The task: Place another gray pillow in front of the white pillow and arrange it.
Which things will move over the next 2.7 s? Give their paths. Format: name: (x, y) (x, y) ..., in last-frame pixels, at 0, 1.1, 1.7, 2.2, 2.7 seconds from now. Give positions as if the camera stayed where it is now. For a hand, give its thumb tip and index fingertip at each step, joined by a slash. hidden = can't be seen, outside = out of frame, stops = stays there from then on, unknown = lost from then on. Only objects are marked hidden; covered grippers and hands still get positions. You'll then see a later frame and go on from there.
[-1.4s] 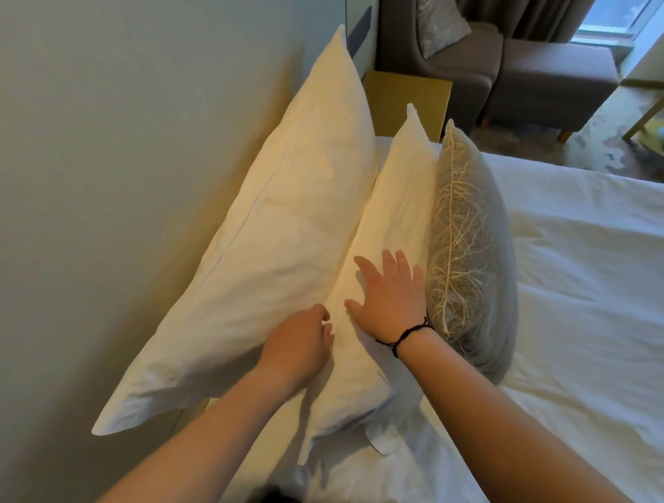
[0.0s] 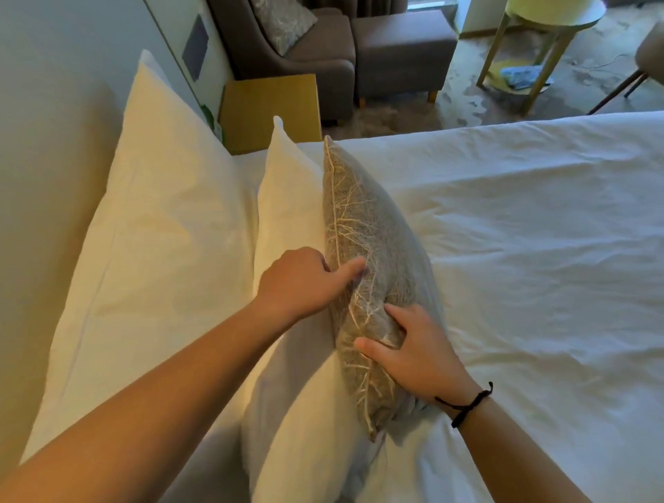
gray pillow with branch pattern: (376, 275) (322, 278) (339, 273) (338, 292) (332, 316)
white pillow: (296, 327) (296, 327) (296, 327) (254, 362) (241, 417)
left hand: (365, 256)/(317, 289) (289, 249)/(277, 282) (271, 437)/(219, 408) outside outside
right hand: (355, 339)/(368, 323) (340, 267)/(345, 267) (356, 302)/(374, 280) (287, 393)/(345, 300) (281, 404)/(338, 308)

